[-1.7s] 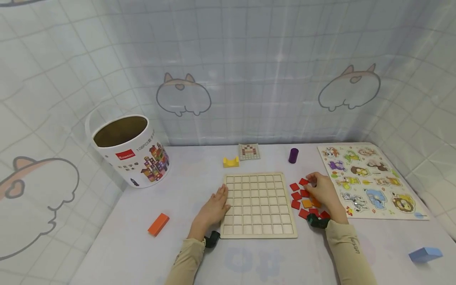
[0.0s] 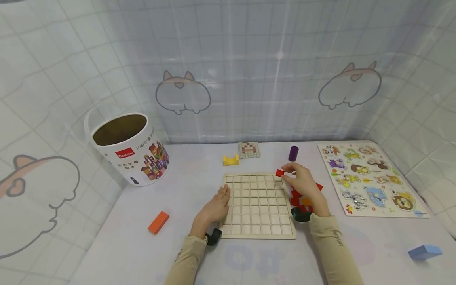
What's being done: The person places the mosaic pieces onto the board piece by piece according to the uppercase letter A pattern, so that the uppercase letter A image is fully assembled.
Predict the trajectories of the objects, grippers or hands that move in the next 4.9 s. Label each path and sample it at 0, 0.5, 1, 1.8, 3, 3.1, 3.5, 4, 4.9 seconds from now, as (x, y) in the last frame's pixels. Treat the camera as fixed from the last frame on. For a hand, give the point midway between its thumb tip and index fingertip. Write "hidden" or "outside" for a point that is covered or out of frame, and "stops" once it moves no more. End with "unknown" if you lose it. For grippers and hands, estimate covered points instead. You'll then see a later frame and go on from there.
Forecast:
red square mosaic tile: (280, 173) (260, 176) (255, 178) stops
orange square mosaic tile: (313, 191) (313, 191) (313, 191) (313, 191) (313, 191) (313, 191) (313, 191) (306, 188) (304, 183)
right hand: (277, 173) (257, 175) (251, 178) (249, 176) (306, 175) (308, 180) (309, 190) (304, 188) (302, 184)

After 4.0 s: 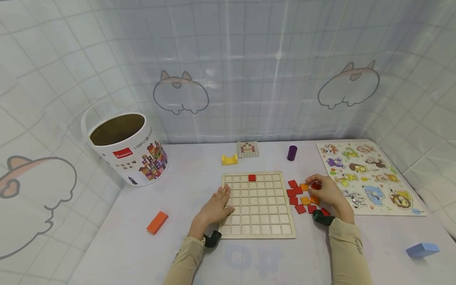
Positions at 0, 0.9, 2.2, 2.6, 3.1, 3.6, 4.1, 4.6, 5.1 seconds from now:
orange square mosaic tile: (305, 187) (303, 182) (262, 183) (252, 190) (245, 198) stops
right hand: (303, 188) (300, 184) (258, 186) (247, 191) (240, 199) (239, 203) (244, 195) (268, 181) (291, 181)

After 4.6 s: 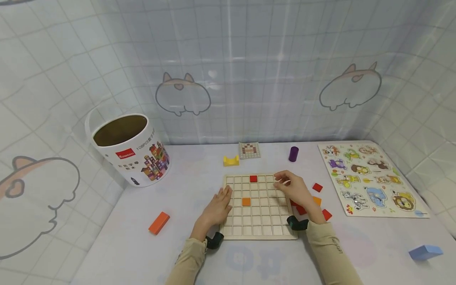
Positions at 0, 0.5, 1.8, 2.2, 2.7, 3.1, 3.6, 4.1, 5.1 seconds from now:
orange square mosaic tile: (317, 201) hidden (313, 196) (311, 191) (308, 187) (297, 184) (277, 186) (262, 193) (255, 201)
right hand: (269, 182) (293, 182) (311, 199) (309, 194) (305, 190) (295, 186) (274, 189) (259, 196) (252, 201)

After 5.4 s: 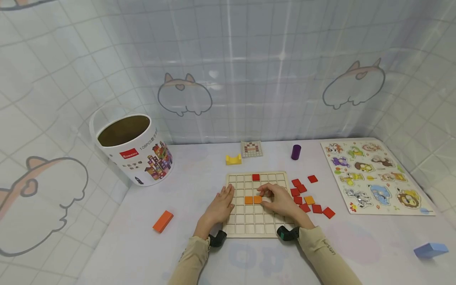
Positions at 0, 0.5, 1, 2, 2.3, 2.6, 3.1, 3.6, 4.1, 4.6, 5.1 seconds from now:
red square mosaic tile: (312, 179) (312, 179) (312, 178) (311, 177) (312, 176) (311, 174) (296, 169) (277, 175) (268, 179) (265, 184) (264, 184)
right hand: (254, 199) (258, 195) (285, 181) (310, 178) (311, 178) (309, 176) (295, 172) (275, 178) (265, 182) stops

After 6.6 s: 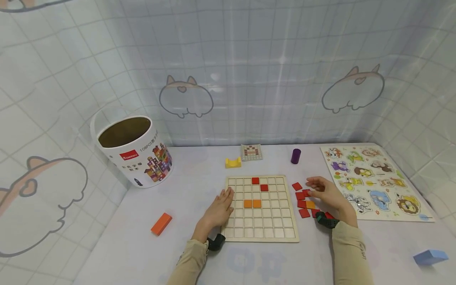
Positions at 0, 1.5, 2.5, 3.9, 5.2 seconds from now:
red square mosaic tile: (306, 193) (306, 186) (286, 183) (256, 184) (248, 188)
right hand: (302, 187) (303, 186) (284, 182) (253, 185) (244, 185)

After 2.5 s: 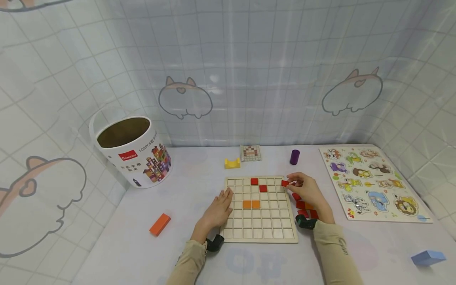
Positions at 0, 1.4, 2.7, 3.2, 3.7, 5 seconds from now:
red square mosaic tile: (285, 184) (255, 184) (247, 188) stops
right hand: (283, 183) (252, 186) (243, 186) (256, 177) (287, 168) (288, 180)

